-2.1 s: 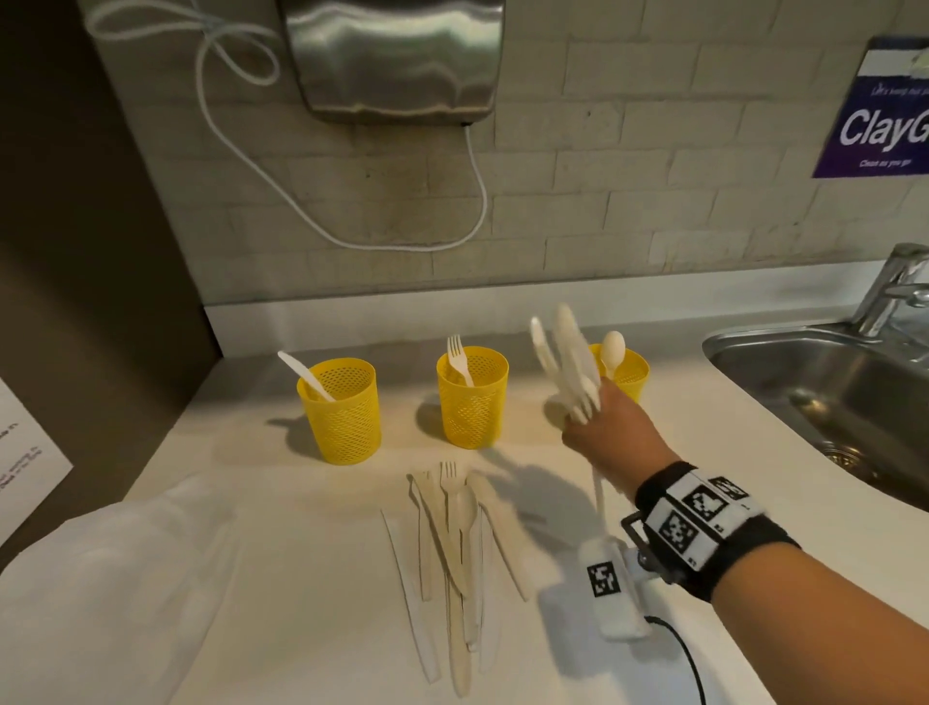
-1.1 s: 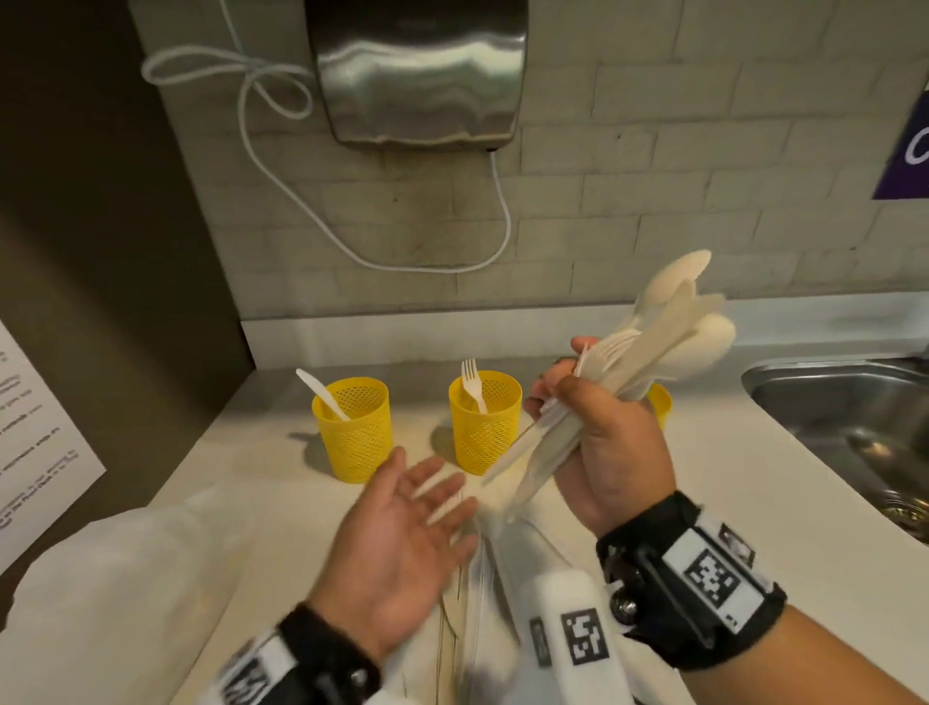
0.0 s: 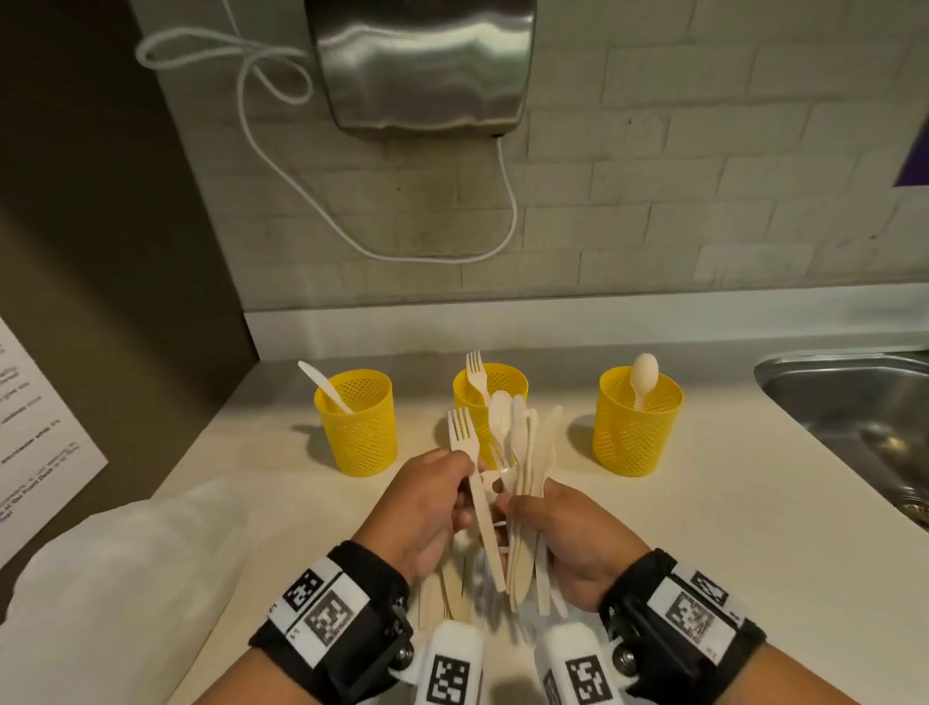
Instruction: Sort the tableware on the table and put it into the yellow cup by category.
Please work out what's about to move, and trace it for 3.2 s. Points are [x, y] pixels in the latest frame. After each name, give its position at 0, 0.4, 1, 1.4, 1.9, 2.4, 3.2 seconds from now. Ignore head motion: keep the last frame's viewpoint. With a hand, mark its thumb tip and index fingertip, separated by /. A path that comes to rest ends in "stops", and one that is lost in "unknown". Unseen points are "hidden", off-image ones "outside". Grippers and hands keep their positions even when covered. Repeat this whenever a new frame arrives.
bunch of mixed plastic cutlery: [524, 494] [538, 484] [591, 471] [566, 487] [648, 492] [693, 505] [572, 488]
few plastic forks: [478, 491] [489, 478] [476, 375] [497, 383] stops
few plastic spoons: hidden hidden hidden hidden [549, 366] [639, 376] [637, 373]
left hand: [474, 469]/[491, 471] [504, 457]/[506, 448] [490, 371]/[479, 360] [588, 459]/[557, 364] [539, 340]/[532, 314] [645, 363]/[623, 322] [402, 327]/[401, 318]
right hand: [490, 498]/[465, 482] [505, 481]/[482, 465] [563, 470]/[558, 464] [534, 485]/[527, 469] [618, 474]/[607, 465] [668, 494]/[642, 471] [541, 465]/[517, 469]

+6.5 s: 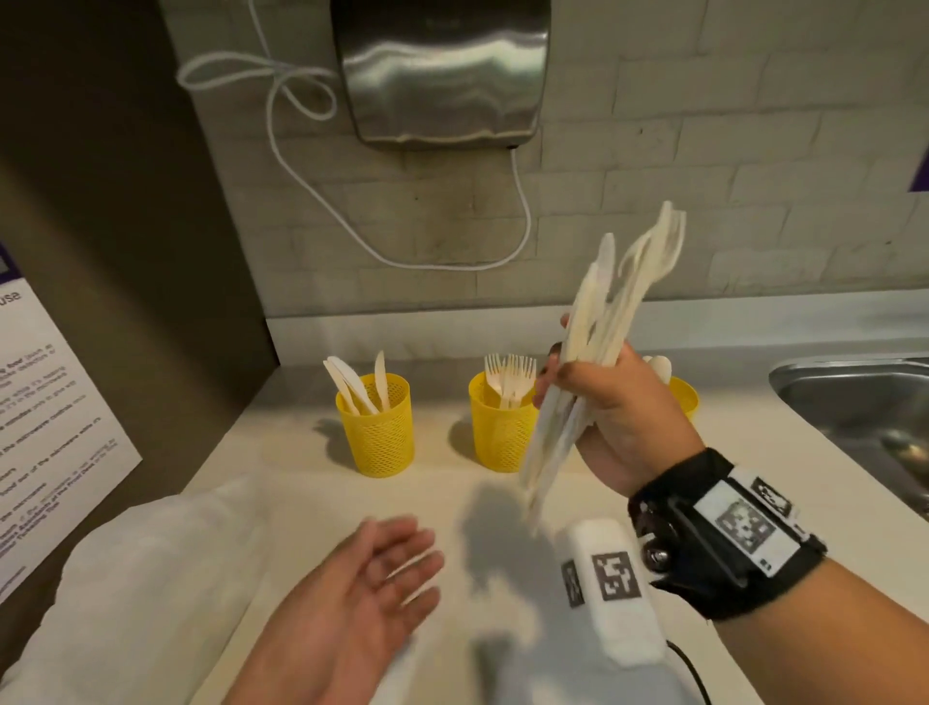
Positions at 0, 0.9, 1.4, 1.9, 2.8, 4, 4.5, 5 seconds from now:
batch of mixed plastic cutlery: hidden [526, 493] [524, 485] [542, 488] [525, 493] [557, 506] [645, 512] [708, 518]
cream plastic knife: hidden [498, 467] [458, 456] [354, 374] [357, 387] hidden hidden hidden
white plastic knives: hidden hidden hidden hidden [445, 460] [366, 381] stops
pair of plastic spoons: hidden hidden hidden hidden hidden [519, 476] [552, 340] [647, 384]

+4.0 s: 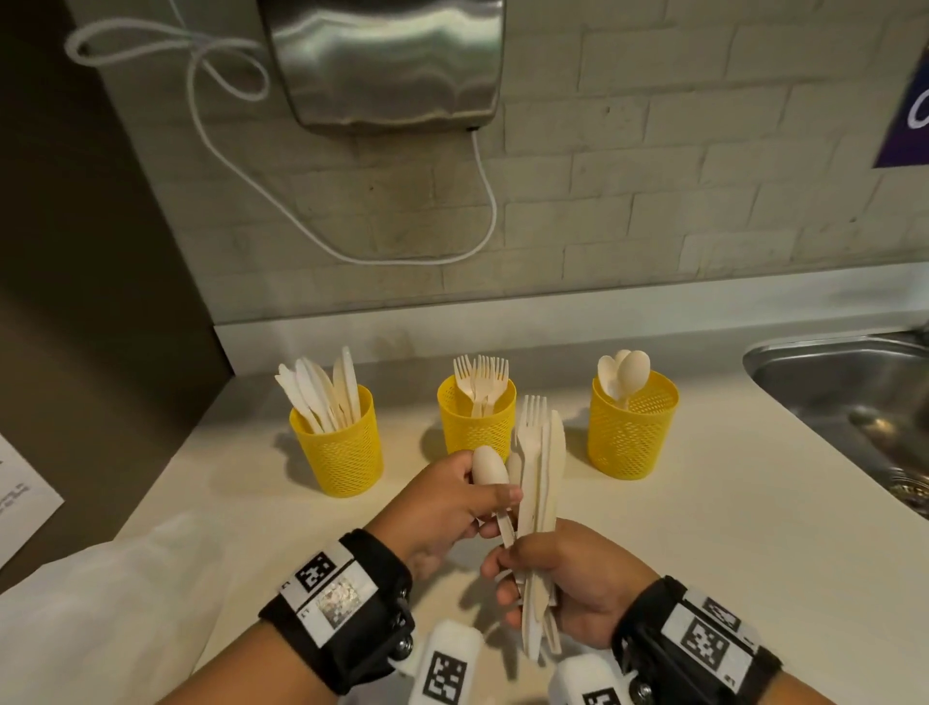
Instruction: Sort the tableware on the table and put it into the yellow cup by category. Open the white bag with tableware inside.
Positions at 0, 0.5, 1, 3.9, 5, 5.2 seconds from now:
batch of mixed plastic cutlery: [537, 523] [631, 523] [697, 527] hidden hidden hidden
white bag: [109, 618] [109, 618] hidden hidden hidden [470, 605]
pair of plastic spoons: [495, 491] [523, 342] [626, 380] hidden hidden hidden
left hand: [519, 492]/[510, 479] [515, 327]/[509, 312] [636, 359]/[597, 319] unknown
right hand: [499, 565]/[480, 542] [584, 555]/[568, 527] [650, 524]/[638, 522] unknown

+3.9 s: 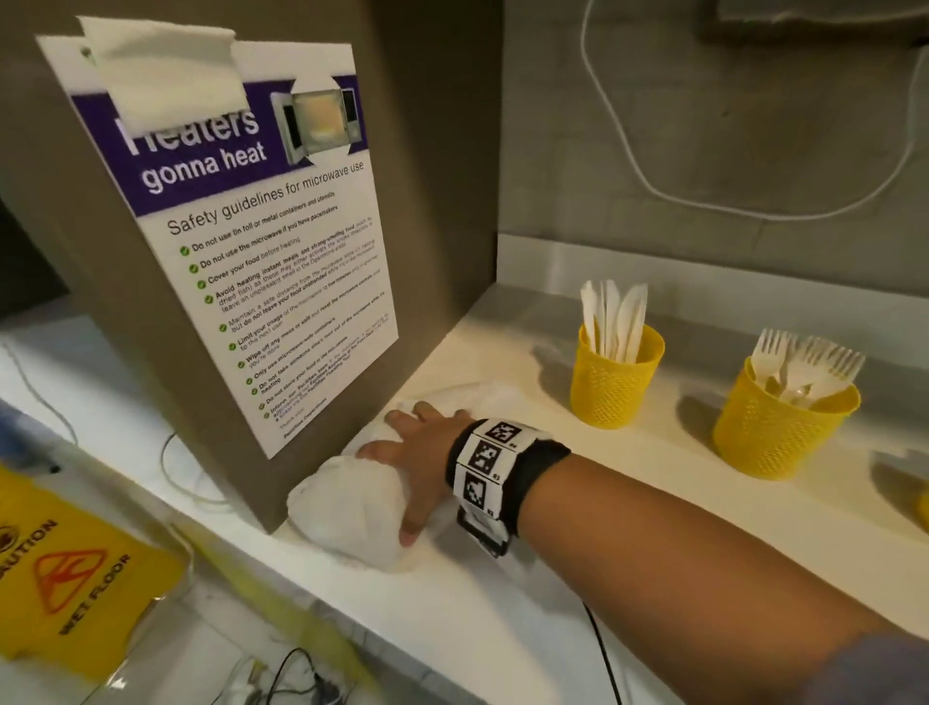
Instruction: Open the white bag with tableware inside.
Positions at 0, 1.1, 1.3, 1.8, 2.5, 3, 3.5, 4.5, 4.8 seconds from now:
white bag: hidden hidden [802, 603] [804, 559] [809, 563] [840, 584] [889, 614] [882, 564] [848, 555]

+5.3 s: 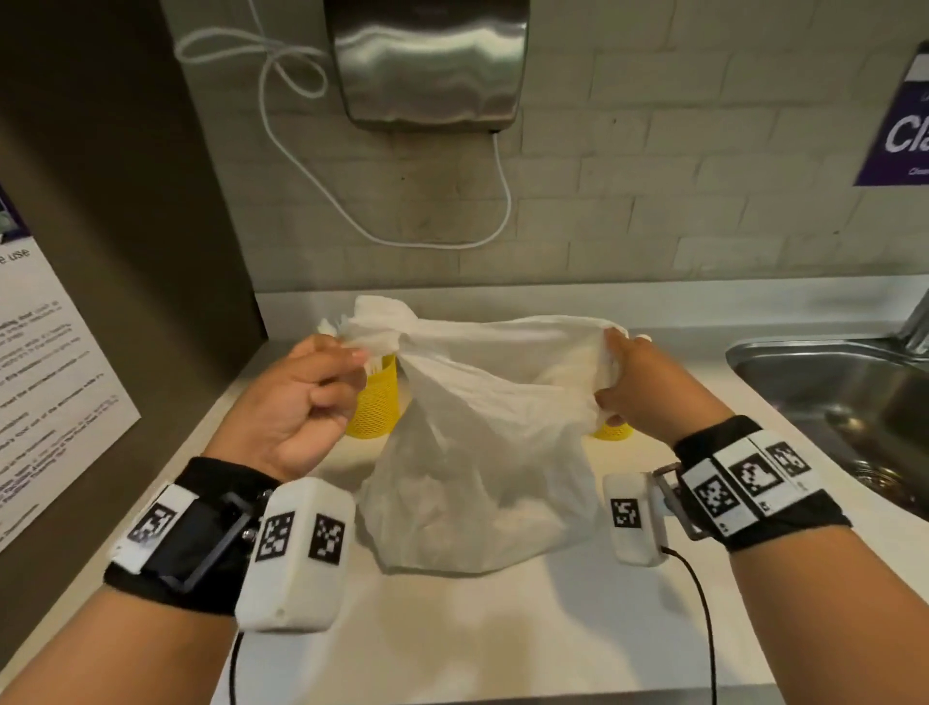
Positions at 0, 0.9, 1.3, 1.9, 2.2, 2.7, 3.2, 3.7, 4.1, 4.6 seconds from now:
white bag: [482, 448] [479, 470] [476, 485] [470, 500] [485, 501] [477, 505] [486, 507] [485, 499] [483, 515] [477, 497]
left hand: [371, 350]/[335, 349] [378, 405]/[400, 414] [344, 419]/[374, 426] [348, 439]/[380, 452] [358, 512]/[356, 502] [329, 479]/[344, 463] [350, 491]/[351, 497] [345, 472]/[341, 455] [353, 456]/[381, 479] [360, 466]/[359, 452]
right hand: [598, 391]/[591, 344] [583, 394]/[571, 367] [621, 409]/[614, 383] [586, 458]/[581, 443] [617, 441]/[602, 420] [607, 435]/[580, 449] [587, 480]/[585, 447] [606, 457]/[593, 439] [602, 426]/[571, 450] [599, 471]/[592, 444]

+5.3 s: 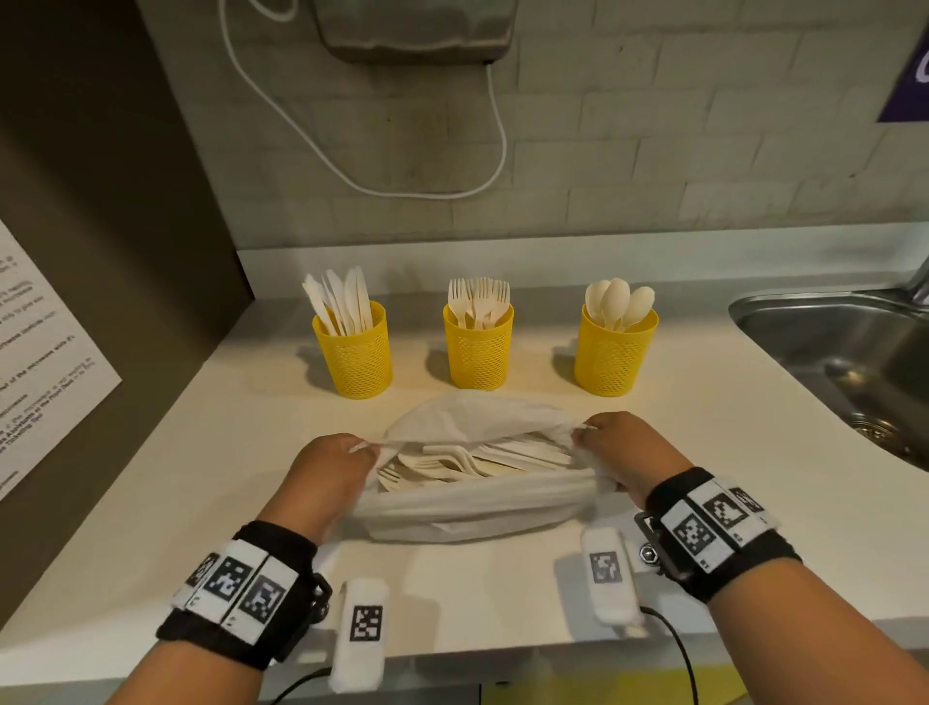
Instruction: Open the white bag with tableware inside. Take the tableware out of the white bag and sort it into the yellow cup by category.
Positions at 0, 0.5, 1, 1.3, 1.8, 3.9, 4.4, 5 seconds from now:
white bag: [476, 470] [479, 483] [484, 505] [485, 460] [448, 451] stops
handful of mixed plastic cutlery: hidden hidden hidden hidden hidden hidden [498, 392] [488, 369]
bunch of white plastic knives: hidden hidden hidden hidden hidden hidden [446, 358] [415, 355]
left hand: [377, 447]/[381, 462] [354, 460]/[354, 445] [379, 559]/[376, 443] [416, 490]/[391, 395] unknown
right hand: [578, 438]/[573, 447] [597, 438]/[591, 429] [595, 554]/[561, 444] [572, 489]/[563, 400] unknown

